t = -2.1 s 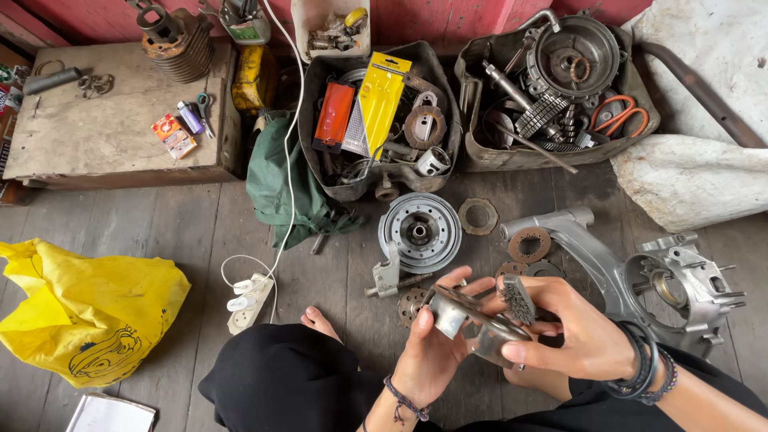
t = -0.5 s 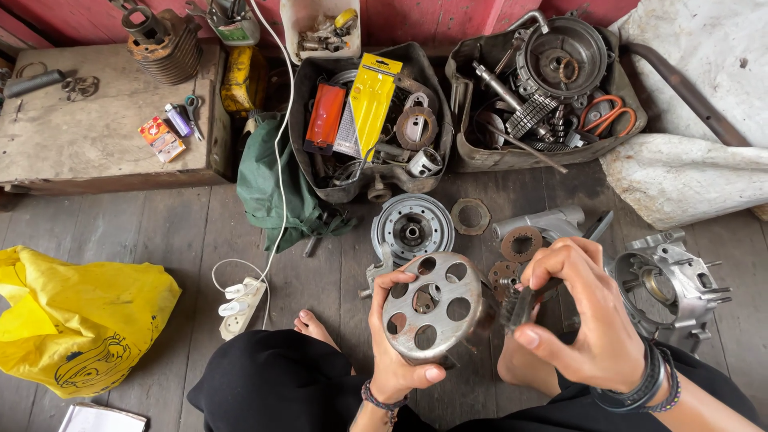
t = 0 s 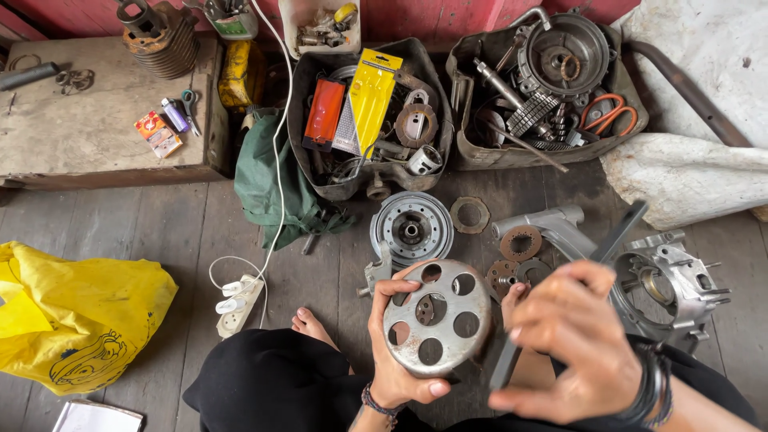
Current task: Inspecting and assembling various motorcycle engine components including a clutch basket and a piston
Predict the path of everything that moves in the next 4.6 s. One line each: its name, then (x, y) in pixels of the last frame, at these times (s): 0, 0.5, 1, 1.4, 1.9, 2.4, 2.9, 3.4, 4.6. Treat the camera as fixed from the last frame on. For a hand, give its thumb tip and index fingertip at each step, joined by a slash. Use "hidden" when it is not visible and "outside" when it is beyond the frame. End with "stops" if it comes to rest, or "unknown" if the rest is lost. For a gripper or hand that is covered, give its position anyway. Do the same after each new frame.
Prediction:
metal clutch basket with round holes: (437, 317) (432, 315) (453, 345) (422, 319) (433, 320) (461, 306) (632, 369) outside (480, 275)
dark-handled wire brush: (564, 294) (559, 291) (568, 255) (522, 313) (513, 316) (558, 324) outside outside (607, 270)
left hand: (441, 381)/(418, 289) (436, 382)/(412, 289) (453, 421)/(430, 306) (429, 388)/(401, 290) (443, 385)/(412, 290) (452, 382)/(435, 273) outside/(590, 313) outside/(567, 394) (502, 346)/(472, 220)
right hand: (490, 406)/(523, 346) (481, 405)/(515, 346) (518, 308)/(548, 267) (522, 328)/(534, 329) (514, 334)/(536, 335) (555, 339)/(570, 337) outside outside (557, 340)/(568, 288)

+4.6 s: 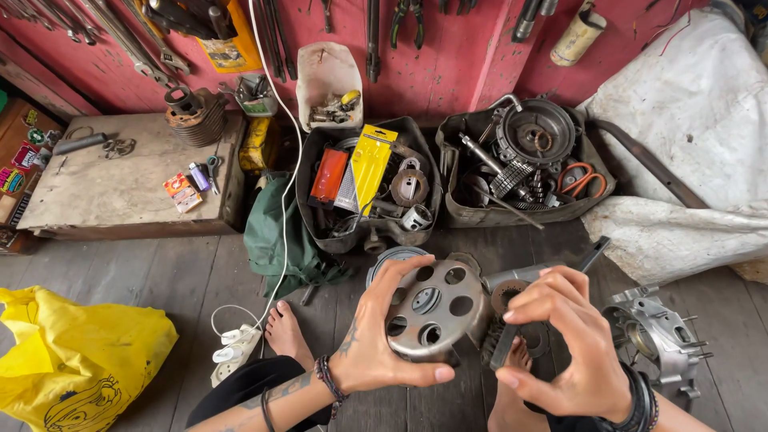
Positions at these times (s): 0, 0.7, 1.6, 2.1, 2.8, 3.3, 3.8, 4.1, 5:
metal clutch basket with round holes: (436, 307) (433, 310) (436, 354) (434, 340) (429, 344) (436, 339) (425, 326) (420, 319) (418, 318)
dark-handled wire brush: (542, 307) (544, 299) (575, 330) (564, 319) (562, 315) (582, 305) (517, 323) (509, 318) (515, 314)
left hand: (450, 368)/(432, 262) (455, 375)/(427, 262) (461, 429)/(423, 288) (459, 410)/(428, 283) (447, 418)/(427, 284) (453, 416)/(430, 283) (449, 400)/(414, 275) (444, 388)/(412, 270) (439, 389)/(404, 266)
right hand: (502, 368)/(514, 324) (487, 382)/(506, 333) (510, 409)/(525, 352) (499, 394)/(514, 348) (494, 408)/(513, 352) (508, 401)/(523, 346) (521, 338)/(518, 324) (507, 331)/(518, 327) (516, 323)/(525, 323)

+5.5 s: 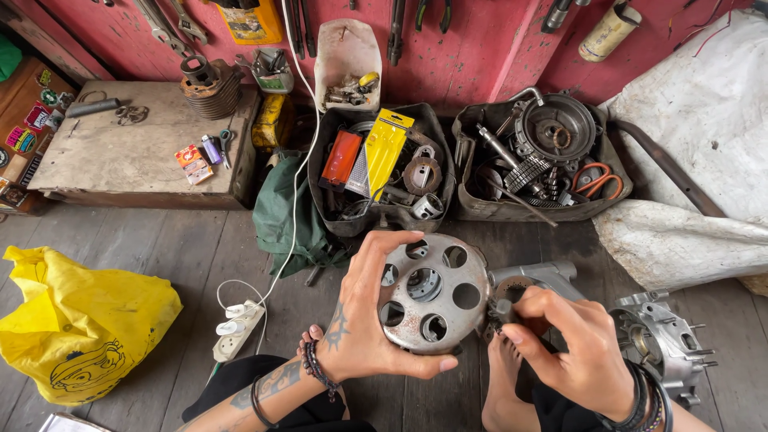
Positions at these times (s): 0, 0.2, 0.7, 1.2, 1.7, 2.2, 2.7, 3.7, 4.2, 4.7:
metal clutch basket with round holes: (432, 293) (433, 294) (428, 292) (423, 285) (430, 294) (434, 297) (436, 302) (431, 300) (437, 308) (434, 307)
dark-handled wire brush: (514, 313) (516, 306) (511, 328) (509, 335) (510, 333) (513, 334) (523, 331) (519, 316) (524, 306) (523, 337)
right hand: (512, 324)/(527, 321) (510, 323)/(525, 319) (503, 333)/(522, 327) (494, 339)/(511, 334) (499, 338)/(514, 333) (502, 338)/(518, 333) (507, 339)/(528, 339) (511, 328)/(530, 327) (515, 324)/(535, 325) (511, 342)/(532, 341)

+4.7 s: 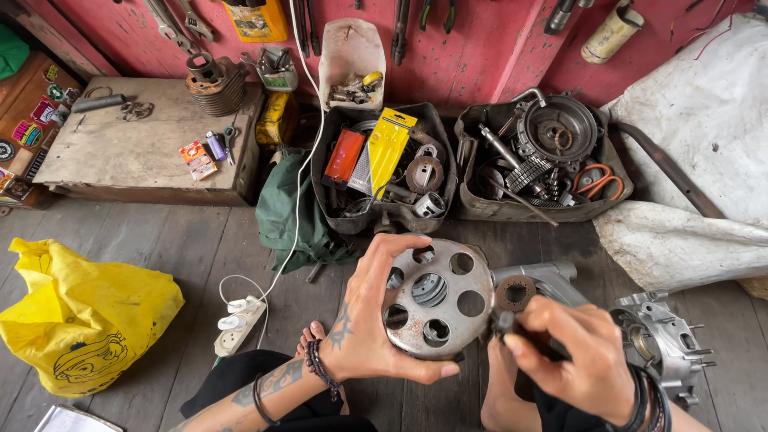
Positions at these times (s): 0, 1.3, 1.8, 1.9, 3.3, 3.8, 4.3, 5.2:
metal clutch basket with round holes: (437, 298) (437, 299) (434, 295) (436, 297) (435, 298) (440, 293) (438, 295) (446, 324)
dark-handled wire brush: (523, 330) (518, 348) (520, 329) (520, 303) (521, 341) (524, 350) (526, 332) (519, 316)
left hand: (455, 364)/(428, 245) (454, 360)/(431, 248) (452, 361)/(427, 246) (452, 362)/(428, 247) (452, 364)/(428, 247) (456, 359)/(428, 239) (456, 363)/(431, 243) (457, 396)/(440, 265)
right hand: (511, 335)/(532, 335) (504, 346)/(525, 343) (508, 333)/(528, 329) (513, 321)/(533, 320) (504, 348)/(525, 343) (509, 352)/(526, 346) (512, 331)/(527, 324) (514, 330)/(521, 316)

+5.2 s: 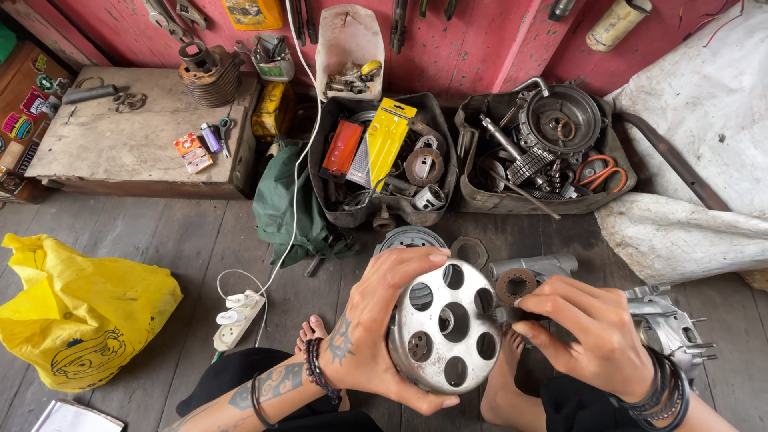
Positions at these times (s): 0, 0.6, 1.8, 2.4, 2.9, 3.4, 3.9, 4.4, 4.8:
metal clutch basket with round holes: (445, 325) (445, 318) (443, 327) (446, 340) (453, 344) (455, 349) (448, 305) (457, 314) (454, 312)
dark-handled wire brush: (521, 314) (512, 309) (516, 309) (517, 309) (516, 297) (515, 297) (522, 320) (541, 331) (533, 337)
left hand: (456, 398)/(440, 264) (453, 395)/(444, 264) (445, 408)/(439, 292) (442, 418)/(450, 294) (445, 422)/(463, 289) (449, 424)/(461, 289) (463, 368)/(454, 263) (470, 390)/(468, 272) (464, 383)/(465, 268)
right hand: (515, 329)/(523, 314) (512, 318)/(523, 307) (512, 317)/(521, 306) (510, 315)/(520, 312) (508, 299)/(514, 305) (508, 301)/(515, 302) (495, 331)/(499, 318) (477, 357)/(482, 340) (474, 358)/(478, 341)

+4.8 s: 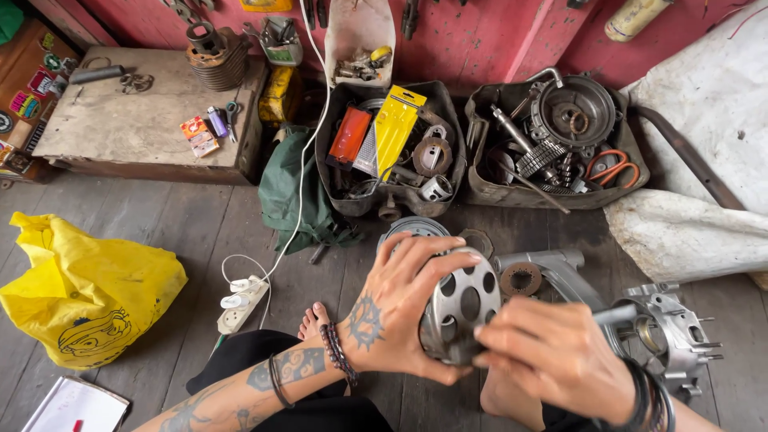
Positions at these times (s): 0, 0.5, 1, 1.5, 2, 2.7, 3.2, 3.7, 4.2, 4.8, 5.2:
metal clutch basket with round holes: (461, 305) (475, 310) (463, 290) (463, 294) (458, 272) (462, 279) (468, 285) (464, 285) (462, 271) (456, 269) (448, 256)
dark-handled wire brush: (540, 332) (536, 305) (496, 326) (496, 327) (537, 302) (523, 302) (538, 291) (534, 290) (516, 313) (524, 310) (509, 321)
left hand: (469, 376)/(474, 260) (485, 385)/(479, 261) (471, 352)/(474, 242) (464, 356)/(477, 246) (478, 339)/(458, 224) (480, 341)/(465, 234) (481, 362)/(476, 244) (478, 356)/(480, 248) (485, 340)/(484, 250) (469, 327)/(469, 241) (472, 319)/(458, 223)
right hand: (479, 352)/(484, 335) (516, 310)/(519, 306) (491, 327)/(494, 284) (483, 324)/(486, 294) (530, 311)/(529, 277) (519, 311)/(511, 300) (477, 345)/(508, 310) (468, 351)/(505, 317) (485, 333)/(507, 314) (475, 319)/(502, 312) (471, 326)/(499, 323)

